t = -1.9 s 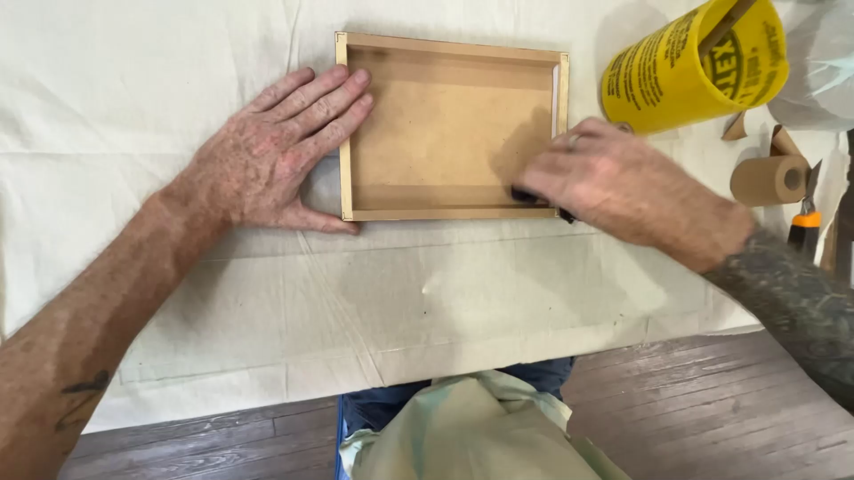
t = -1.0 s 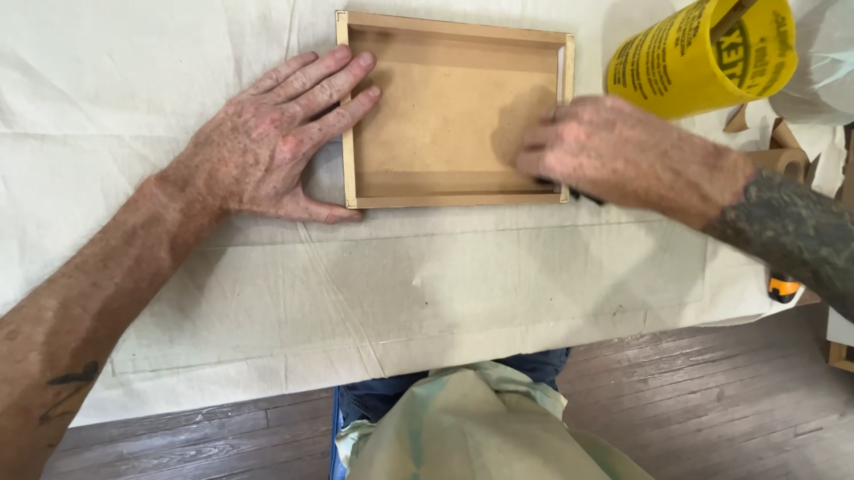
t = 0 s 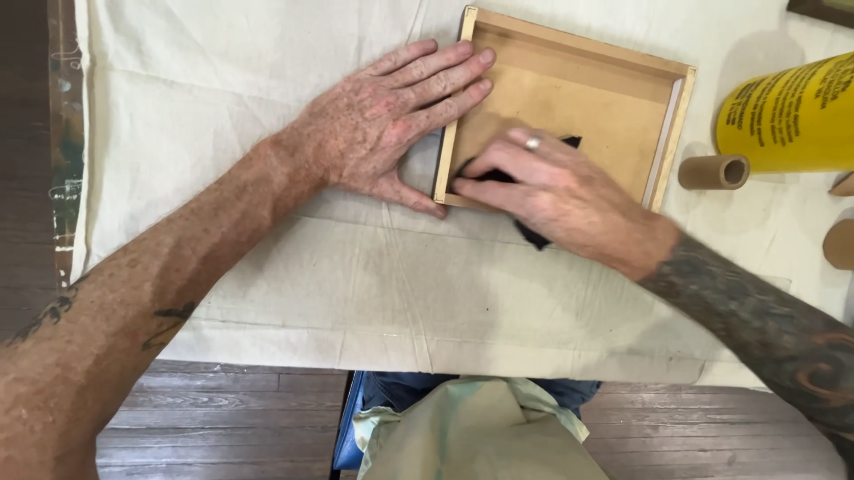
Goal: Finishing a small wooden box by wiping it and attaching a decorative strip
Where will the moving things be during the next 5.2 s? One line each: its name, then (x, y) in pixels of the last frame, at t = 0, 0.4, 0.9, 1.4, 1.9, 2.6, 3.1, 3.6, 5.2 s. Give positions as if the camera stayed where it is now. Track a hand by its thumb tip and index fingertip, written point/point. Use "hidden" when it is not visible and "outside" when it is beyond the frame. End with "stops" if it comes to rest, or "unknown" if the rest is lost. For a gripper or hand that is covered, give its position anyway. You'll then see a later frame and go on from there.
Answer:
shallow wooden box frame: (563, 123) (566, 125) (571, 128) (571, 130) (567, 125) (575, 131) (580, 137) (610, 145) (816, 279)
black wiping cloth: (531, 193) (530, 200) (526, 167) (629, 237) (608, 220) (486, 197) (622, 234) (775, 256) (775, 256)
left hand: (448, 221)/(490, 82) (448, 222)/(494, 84) (445, 220)/(497, 87) (441, 219)/(496, 87) (447, 219)/(495, 83) (447, 219)/(501, 86) (443, 221)/(500, 85) (558, 286)/(547, 244) (702, 434)/(693, 326)
right hand: (493, 193)/(464, 186) (473, 188)/(471, 178) (485, 184)/(485, 198) (651, 236)/(622, 209) (585, 239)/(586, 203) (461, 209)/(463, 188) (648, 246)/(650, 219) (774, 247)/(802, 192) unknown

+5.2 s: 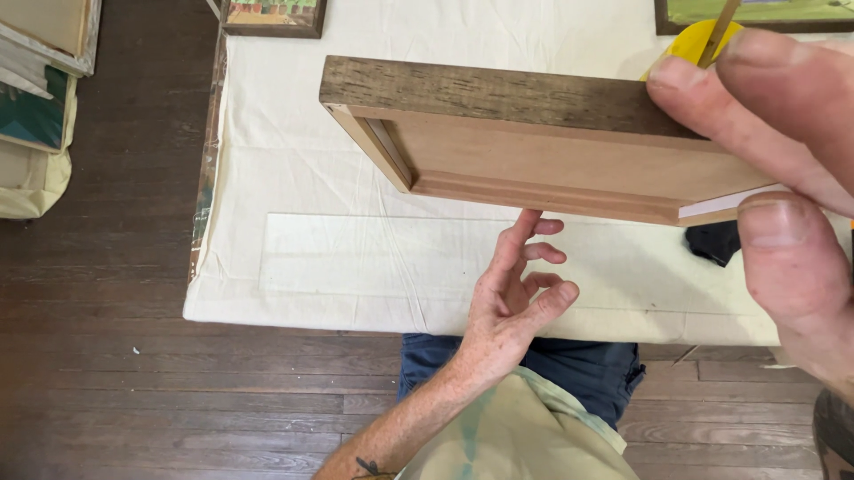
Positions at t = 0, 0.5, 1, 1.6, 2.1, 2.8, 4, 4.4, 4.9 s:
shallow wooden box frame: (560, 149) (552, 136) (563, 99) (503, 114) (487, 107) (489, 105) (498, 110) stops
black wiping cloth: (713, 241) (713, 241) (713, 241) (713, 241) (713, 241) (713, 241) (713, 241) (709, 203) (435, 148)
left hand: (570, 291)/(535, 211) (566, 293)/(534, 214) (503, 220)/(451, 153) (439, 103)/(451, 95) (406, 147)/(422, 133) (413, 150)/(426, 131) (426, 169)/(421, 146) (432, 185)/(416, 134) (456, 189)/(415, 114)

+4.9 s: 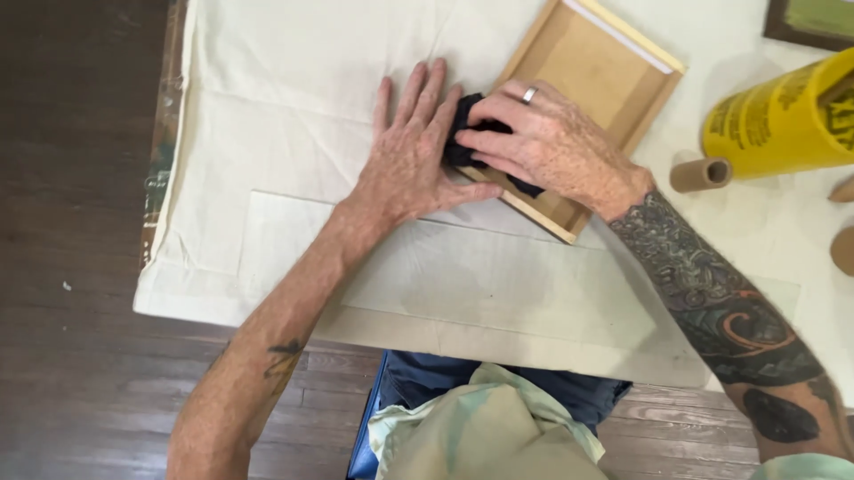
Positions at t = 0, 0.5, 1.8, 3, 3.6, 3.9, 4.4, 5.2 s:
shallow wooden box frame: (571, 113) (572, 108) (553, 118) (587, 101) stops
black wiping cloth: (483, 140) (508, 139) (557, 60) outside (796, 237) stops
thin roll of brown paper tape: (699, 175) (699, 175) (699, 175) (699, 175) (699, 175) (699, 175) (699, 175) (741, 295)
left hand: (501, 197)/(460, 87) (507, 201)/(474, 69) (497, 199)/(483, 73) (563, 207)/(523, 118) (738, 291)/(769, 235) outside (684, 369)/(696, 338) (763, 330)/(845, 303)
right hand: (479, 145)/(464, 135) (478, 125)/(474, 118) (532, 37)/(522, 24) outside (821, 379)/(835, 332) outside outside (743, 357)/(845, 299)

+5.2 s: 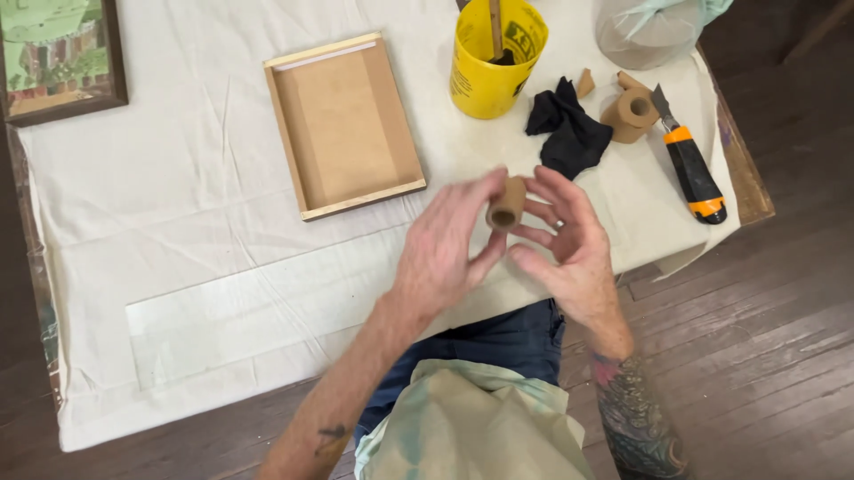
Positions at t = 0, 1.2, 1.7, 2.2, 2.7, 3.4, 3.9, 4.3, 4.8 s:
thin roll of brown paper tape: (507, 204) (333, 193) (332, 194) (330, 195) (331, 196) (329, 194) (331, 196) (335, 192) (416, 163)
left hand: (503, 222)/(508, 175) (295, 217)/(291, 206) (309, 222)/(295, 200) (303, 219)/(292, 196) (304, 220)/(289, 196) (300, 215)/(293, 207) (300, 227)/(293, 213) (290, 225)/(292, 225) (292, 219)/(288, 222)
right hand: (506, 249)/(541, 170) (334, 228)/(309, 176) (330, 221)/(304, 175) (330, 220)/(308, 177) (331, 220)/(310, 178) (330, 218)/(309, 174) (332, 220)/(309, 175) (344, 214)/(319, 168) (428, 183)/(407, 140)

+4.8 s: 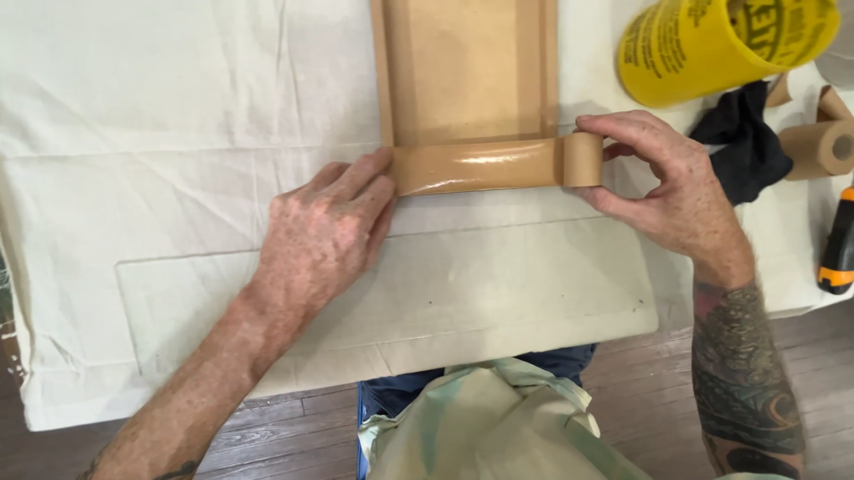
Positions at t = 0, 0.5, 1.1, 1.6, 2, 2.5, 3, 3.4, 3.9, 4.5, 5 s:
thin roll of brown paper tape: (582, 159) (602, 160) (584, 161) (578, 162) (580, 163) (569, 165) (579, 161) (566, 149) (621, 153) (622, 158) (604, 150)
left hand: (385, 191)/(380, 196) (388, 187)/(388, 188) (389, 188)/(388, 185) (389, 187)/(386, 186) (390, 186)/(387, 186) (386, 185)/(380, 191) (427, 149)/(404, 156) (506, 148)/(513, 116) (563, 227)/(604, 179) (635, 211)/(604, 206) (601, 166)/(593, 154)
right hand: (581, 186)/(581, 122) (595, 190)/(596, 127) (583, 190)/(568, 126) (584, 193)/(560, 126) (586, 189)/(562, 126) (576, 187)/(554, 126) (572, 193)/(557, 128) (578, 188)/(579, 124) (615, 178)/(600, 169) (616, 193)/(619, 170) (616, 170)/(619, 151)

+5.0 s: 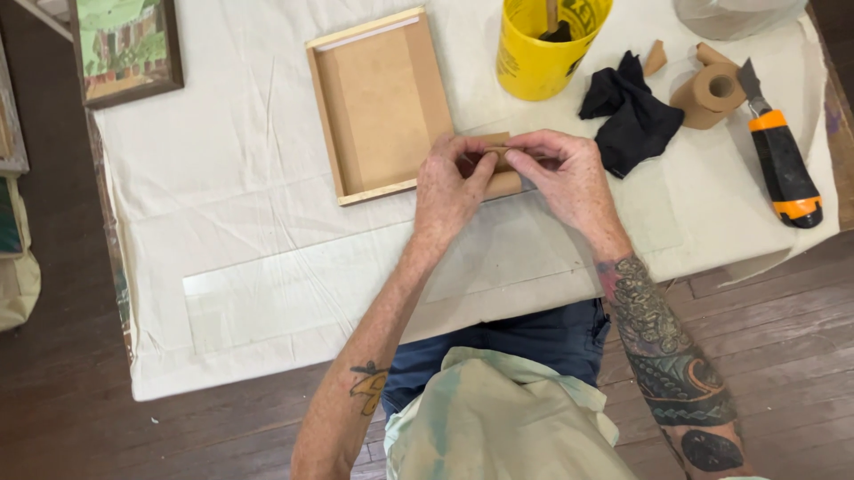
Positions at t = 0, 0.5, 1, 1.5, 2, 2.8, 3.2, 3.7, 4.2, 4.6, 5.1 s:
thin roll of brown paper tape: (494, 144) (500, 142) (496, 151) (501, 144) (497, 145) (499, 153) (499, 156) (506, 159) (499, 167) stops
black and orange utility knife: (779, 152) (779, 152) (779, 152) (779, 152) (779, 152) (805, 144) (615, 162) (579, 151) (575, 150) (580, 152) (571, 158)
left hand: (495, 157)/(490, 150) (497, 162)/(497, 156) (489, 164)/(491, 158) (498, 168)/(500, 158) (494, 165)/(500, 155) (486, 175)/(497, 154) (486, 165)/(493, 160) (511, 171)/(515, 159) (519, 171)/(520, 162) (520, 175)/(519, 160) (520, 178)/(517, 164)
right hand: (506, 156)/(506, 142) (502, 157)/(506, 145) (543, 154)/(543, 145) (509, 163)/(508, 156) (512, 160)/(513, 153) (769, 169)/(815, 126) (617, 174)/(609, 145) (578, 161)/(568, 134) (575, 160)/(564, 135) (582, 161)/(570, 141) (574, 165)/(560, 147)

